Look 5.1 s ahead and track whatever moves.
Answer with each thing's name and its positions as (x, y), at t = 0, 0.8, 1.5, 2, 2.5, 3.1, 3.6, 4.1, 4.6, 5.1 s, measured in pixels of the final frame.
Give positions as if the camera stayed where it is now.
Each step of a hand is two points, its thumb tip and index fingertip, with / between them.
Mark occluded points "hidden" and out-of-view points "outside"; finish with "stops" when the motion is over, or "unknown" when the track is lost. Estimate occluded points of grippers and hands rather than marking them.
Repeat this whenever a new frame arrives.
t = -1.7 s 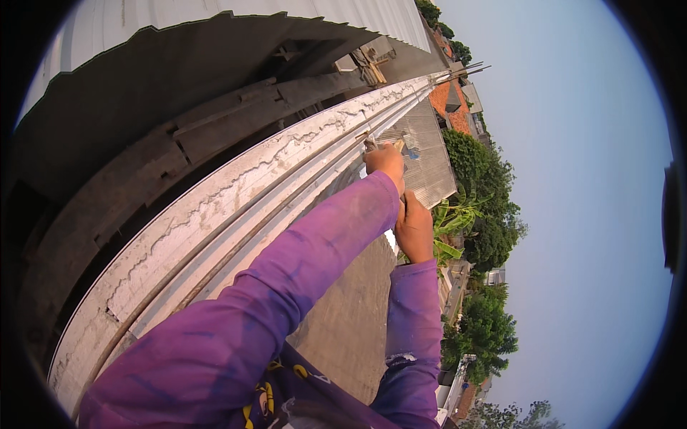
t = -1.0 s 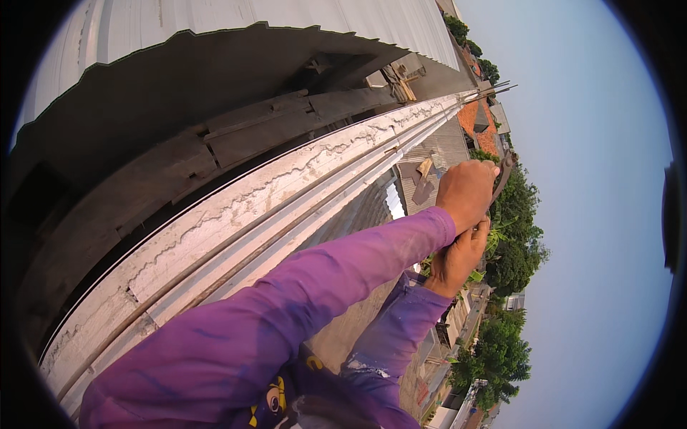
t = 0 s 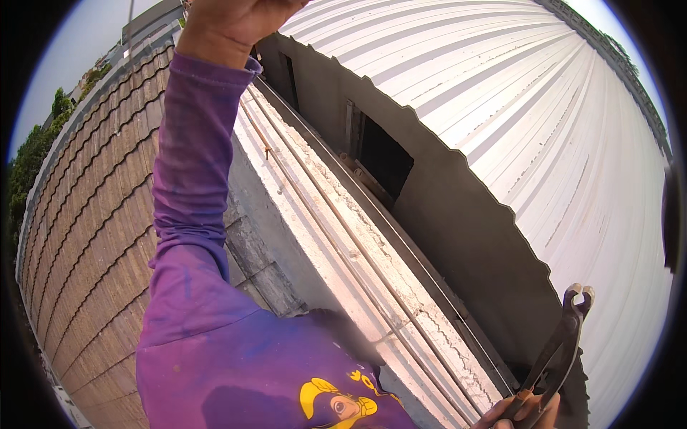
metal pincers: (558, 345) (535, 135) (362, 109) (340, 125) (342, 138) (290, 76) (221, 30) (219, 48) (213, 45) (215, 43)
thin tie wire: hidden hidden hidden (294, 190) (217, 156) hidden hidden hidden hidden hidden
left hand: outside (261, 171)/(271, 182) (279, 192)/(276, 197) (281, 194)/(276, 198) (204, 156)/(206, 163) (177, 140)/(177, 148) (142, 202)/(141, 208) (143, 122)/(143, 127) (129, 126)/(128, 132) (138, 106)/(139, 110)
right hand: (527, 425)/(552, 392) (535, 191)/(540, 176) (370, 130)/(374, 131) (332, 135)/(333, 149) (335, 150)/(340, 160) (285, 80)/(290, 87) (224, 37)/(227, 35) (218, 52)/(223, 51) (207, 50)/(209, 52) (210, 48)/(210, 48)

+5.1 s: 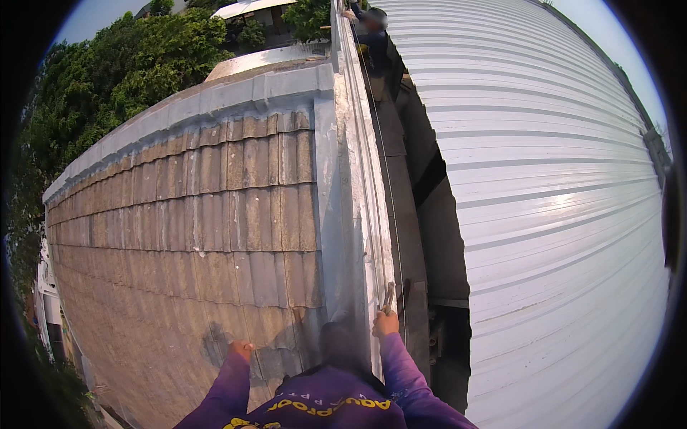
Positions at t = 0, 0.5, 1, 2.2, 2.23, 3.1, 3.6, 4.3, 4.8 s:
metal pincers: (388, 299) (394, 250) (378, 180) hidden hidden (381, 169) (383, 211) (470, 252) (391, 185)
rusty rebar-bending pipe: (299, 332) hidden hidden (301, 323) (299, 323) (286, 341) (213, 257) (210, 135) (183, 28)
left hand: (249, 347)/(250, 348) (241, 304)/(246, 303) (268, 284)/(272, 283) (302, 327)/(298, 327) (303, 327)/(298, 327) (288, 349)/(280, 352) (193, 267)/(189, 273) (178, 122)/(178, 137) (160, 16)/(162, 29)
right hand: (377, 312)/(377, 311) (387, 266)/(387, 264) (376, 194)/(387, 194) (379, 171)/(399, 168) (378, 171)/(398, 167) (379, 182)/(391, 179) (379, 229)/(384, 228) (463, 265)/(467, 274) (386, 196)/(392, 206)

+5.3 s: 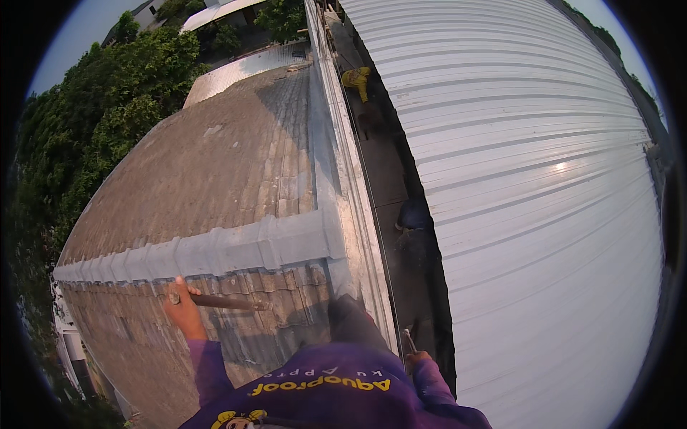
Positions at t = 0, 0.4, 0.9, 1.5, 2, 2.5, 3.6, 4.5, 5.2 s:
metal pincers: (410, 341) (419, 270) (411, 267) (414, 214) (407, 219) (446, 184) (413, 95) (415, 88) (387, 31)
rusty rebar-bending pipe: (220, 301) (207, 266) (228, 285) (202, 192) (211, 193) (236, 194) (266, 118) (279, 133) (273, 75)
left hand: (178, 277)/(188, 290) (170, 249)/(179, 264) (218, 259)/(219, 273) (188, 172)/(190, 184) (204, 169)/(202, 181) (222, 172)/(223, 186) (252, 106)/(252, 117) (267, 122)/(268, 133) (258, 70)/(259, 79)
right hand: (407, 355)/(412, 354) (415, 288)/(417, 291) (413, 281)/(419, 286) (405, 231)/(409, 239) (406, 238)/(411, 246) (441, 193)/(444, 201) (411, 100)/(417, 109) (418, 92)/(426, 98) (389, 32)/(392, 38)

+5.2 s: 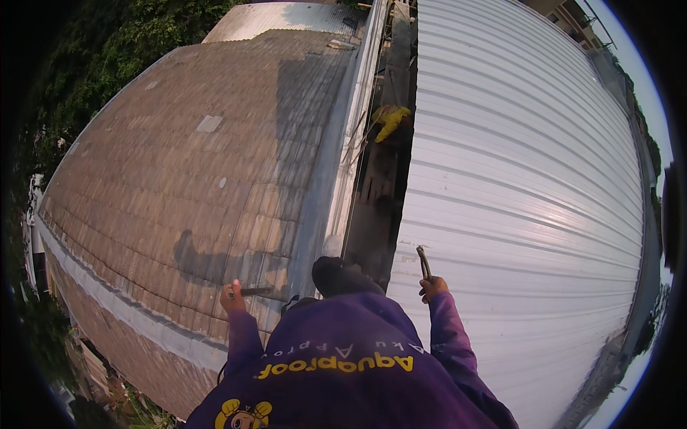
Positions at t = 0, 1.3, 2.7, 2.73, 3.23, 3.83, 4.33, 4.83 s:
metal pincers: (424, 265) (393, 227) (388, 234) (386, 233) (351, 243) (336, 228) (337, 214) (338, 206)
rusty rebar-bending pipe: (252, 292) (270, 235) (257, 269) (256, 268) (239, 283) (234, 239) (232, 183) (242, 165)
left hand: (235, 281)/(236, 287) (282, 231)/(275, 234) (252, 264)/(249, 270) (250, 264)/(247, 270) (233, 273)/(231, 279) (220, 224)/(221, 232) (199, 169)/(203, 176) (241, 140)/(237, 147)
right hand: (420, 282)/(420, 283) (384, 237)/(386, 233) (375, 242)/(376, 242) (373, 243)/(373, 243) (346, 254)/(345, 253) (333, 239)/(337, 239) (334, 222)/(340, 222) (335, 217)/(339, 216)

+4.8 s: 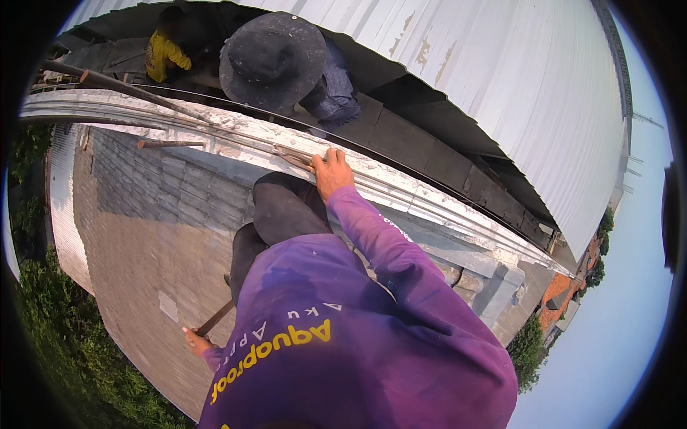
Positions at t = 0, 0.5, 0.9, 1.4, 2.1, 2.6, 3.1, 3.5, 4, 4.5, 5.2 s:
metal pincers: (297, 160) (359, 190) (429, 239) (422, 242) (416, 222) (418, 215) (419, 216) (419, 215) (418, 213) (415, 220) (415, 220)
rusty rebar-bending pipe: (216, 319) (179, 289) (176, 268) (174, 286) (190, 289) (187, 288) (188, 284) (186, 288) (198, 297) (182, 311) (195, 309)
left hand: (179, 327)/(191, 330) (136, 291)/(146, 299) (126, 267)/(136, 274) (144, 275)/(151, 284) (152, 289)/(160, 296) (159, 279)/(164, 287) (157, 276)/(161, 284) (159, 280)/(165, 288) (170, 291)/(177, 299) (140, 336)/(156, 337) (150, 385)/(161, 378)
right hand: (319, 170)/(318, 162) (343, 206)/(351, 205) (408, 236)/(407, 239) (402, 236)/(400, 236) (404, 211)/(408, 222) (407, 205)/(408, 214) (406, 207)/(410, 215) (399, 205)/(410, 211) (407, 206)/(418, 215) (313, 211)/(315, 203) (232, 207)/(227, 224)

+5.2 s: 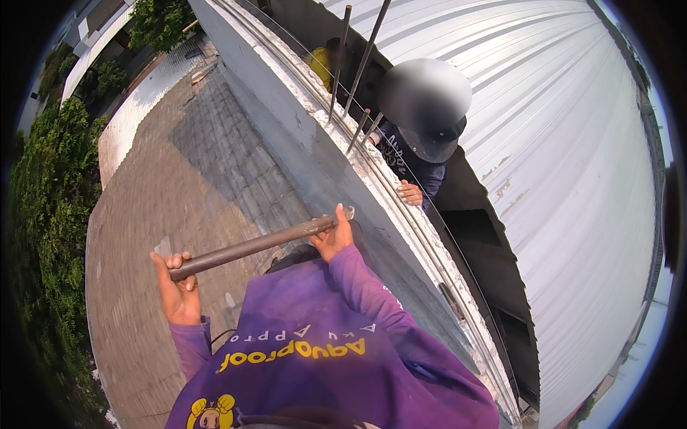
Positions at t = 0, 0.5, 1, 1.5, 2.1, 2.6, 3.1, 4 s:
rusty rebar-bending pipe: (261, 243) (433, 197) (469, 43) (384, 55) (370, 82) (369, 91) (374, 99) (379, 117)
left hand: (152, 258)/(169, 265) (272, 199)/(303, 212) (282, 181)/(297, 189) (293, 170)/(305, 177) (274, 115)/(288, 118) (360, 42)/(341, 25) (389, 31)/outside (335, 6)/outside
right hand: (343, 202)/(323, 214) (663, 198)/(630, 206) unknown

